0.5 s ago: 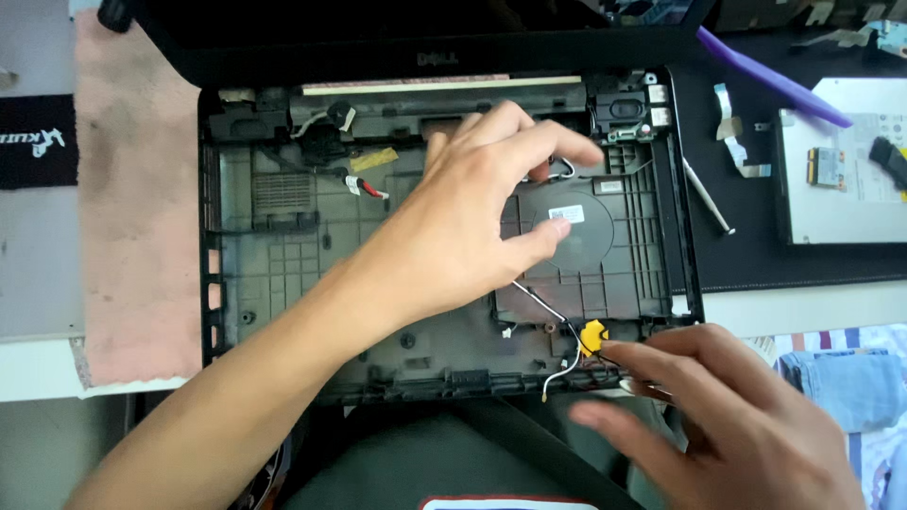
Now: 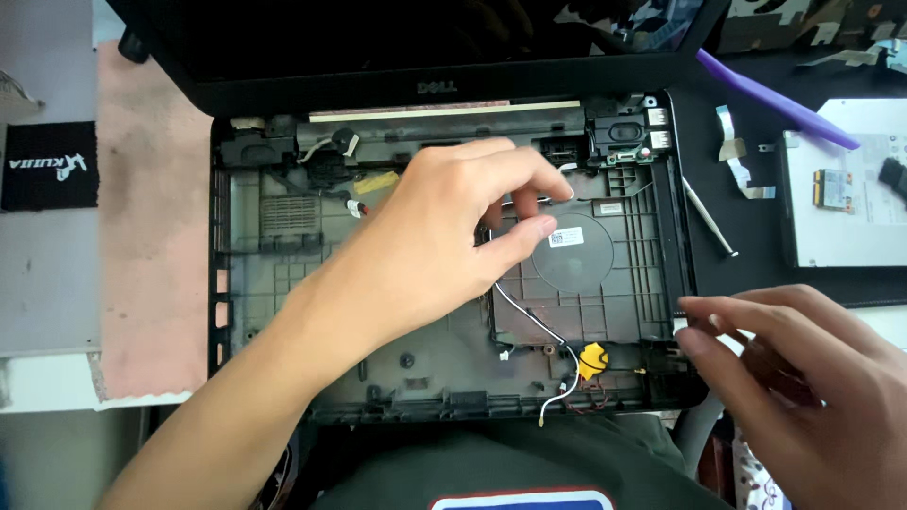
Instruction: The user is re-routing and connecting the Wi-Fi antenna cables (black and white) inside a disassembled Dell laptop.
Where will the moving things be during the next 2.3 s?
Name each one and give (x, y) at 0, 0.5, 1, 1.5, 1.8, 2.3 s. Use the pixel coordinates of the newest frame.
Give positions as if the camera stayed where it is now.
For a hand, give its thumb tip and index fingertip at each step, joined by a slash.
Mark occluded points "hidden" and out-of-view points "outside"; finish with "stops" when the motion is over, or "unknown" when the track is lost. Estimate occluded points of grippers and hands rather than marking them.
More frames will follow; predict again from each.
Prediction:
black and white antenna cables: (497, 285) (493, 276) (539, 324) (551, 332) (498, 286) (492, 277)
thin metal hand tool: (754, 354) (726, 339) (719, 332) stops
left hand: (550, 225)/(565, 204) (532, 309)/(526, 285) (520, 313)/(541, 278) (541, 323)/(554, 256) (537, 313)/(537, 292) (483, 341)/(500, 295)
right hand: (690, 330)/(681, 310) (660, 331)/(661, 309) (653, 336)/(652, 304) (654, 341)/(653, 300) stops

